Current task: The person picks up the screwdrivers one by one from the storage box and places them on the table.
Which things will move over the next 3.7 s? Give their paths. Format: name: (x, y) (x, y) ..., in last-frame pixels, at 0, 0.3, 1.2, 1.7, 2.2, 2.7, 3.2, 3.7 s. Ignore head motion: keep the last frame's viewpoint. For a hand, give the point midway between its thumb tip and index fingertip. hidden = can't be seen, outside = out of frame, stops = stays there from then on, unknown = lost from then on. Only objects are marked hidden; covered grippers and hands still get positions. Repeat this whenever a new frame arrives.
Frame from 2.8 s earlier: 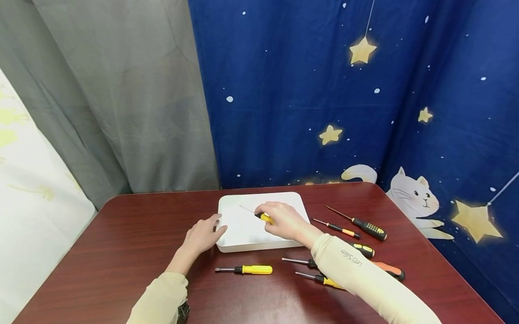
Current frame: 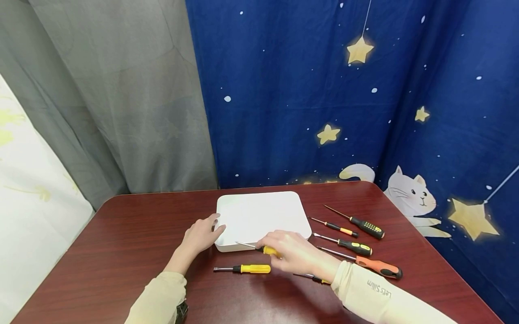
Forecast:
yellow and black screwdriver: (261, 249) (259, 253) (254, 265) (249, 280) (248, 289) (247, 293) (247, 294) hidden
right hand: (259, 253) (258, 258) (254, 270) (250, 285) (248, 294) (247, 297) (246, 299) unknown

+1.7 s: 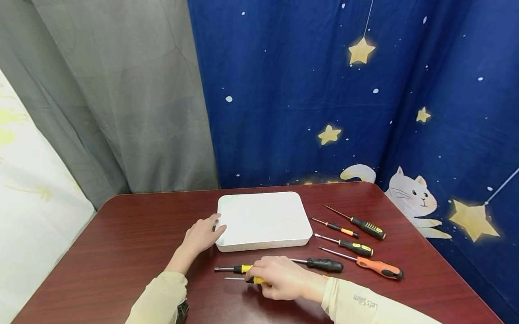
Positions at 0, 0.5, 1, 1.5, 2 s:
yellow and black screwdriver: (251, 280) (249, 289) (248, 293) (248, 294) hidden
right hand: (251, 285) (249, 294) (248, 297) (247, 298) unknown

